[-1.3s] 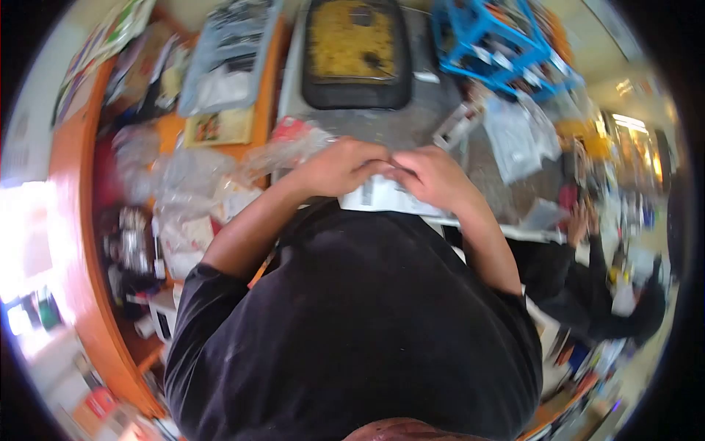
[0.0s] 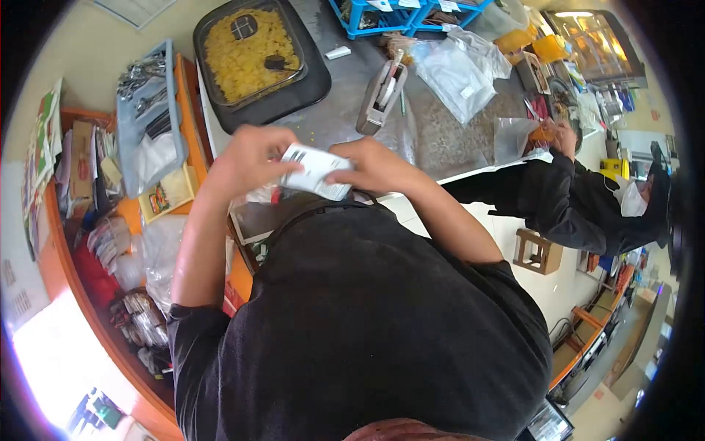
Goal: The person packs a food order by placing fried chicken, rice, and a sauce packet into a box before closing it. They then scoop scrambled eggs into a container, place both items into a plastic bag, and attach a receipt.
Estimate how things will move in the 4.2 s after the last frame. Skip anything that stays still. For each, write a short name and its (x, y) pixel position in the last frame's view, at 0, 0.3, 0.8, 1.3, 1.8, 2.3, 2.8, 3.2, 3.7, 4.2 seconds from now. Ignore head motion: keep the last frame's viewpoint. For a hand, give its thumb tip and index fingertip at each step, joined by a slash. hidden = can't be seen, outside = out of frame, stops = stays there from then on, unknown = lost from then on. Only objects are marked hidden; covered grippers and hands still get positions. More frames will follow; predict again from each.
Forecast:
white paper receipt: (316, 171) (361, 131) (344, 162) (372, 137) (365, 166) (319, 166) (265, 186) (264, 182) (268, 180) (268, 188)
clear plastic bag with red and white food box: (262, 193) (262, 193) (262, 193) (262, 193) (262, 193) (262, 193) (262, 193) (262, 193) (262, 193) (233, 233)
left hand: (301, 170)/(299, 147) (354, 128)/(357, 121) (352, 159)/(357, 156) (377, 133)/(387, 138) (369, 137)/(365, 140) (298, 153)/(300, 158) (249, 210)/(258, 204) (247, 206)/(251, 204) (255, 204)/(264, 206) (286, 272)/(301, 270)
right hand: (334, 182)/(323, 156) (366, 134)/(361, 121) (384, 116)/(384, 120) (372, 166)/(370, 173) (366, 182)/(363, 187) (351, 177)/(356, 177) (269, 160)/(268, 154) (267, 157)/(272, 157) (266, 157)/(271, 153) (238, 205)/(224, 202)

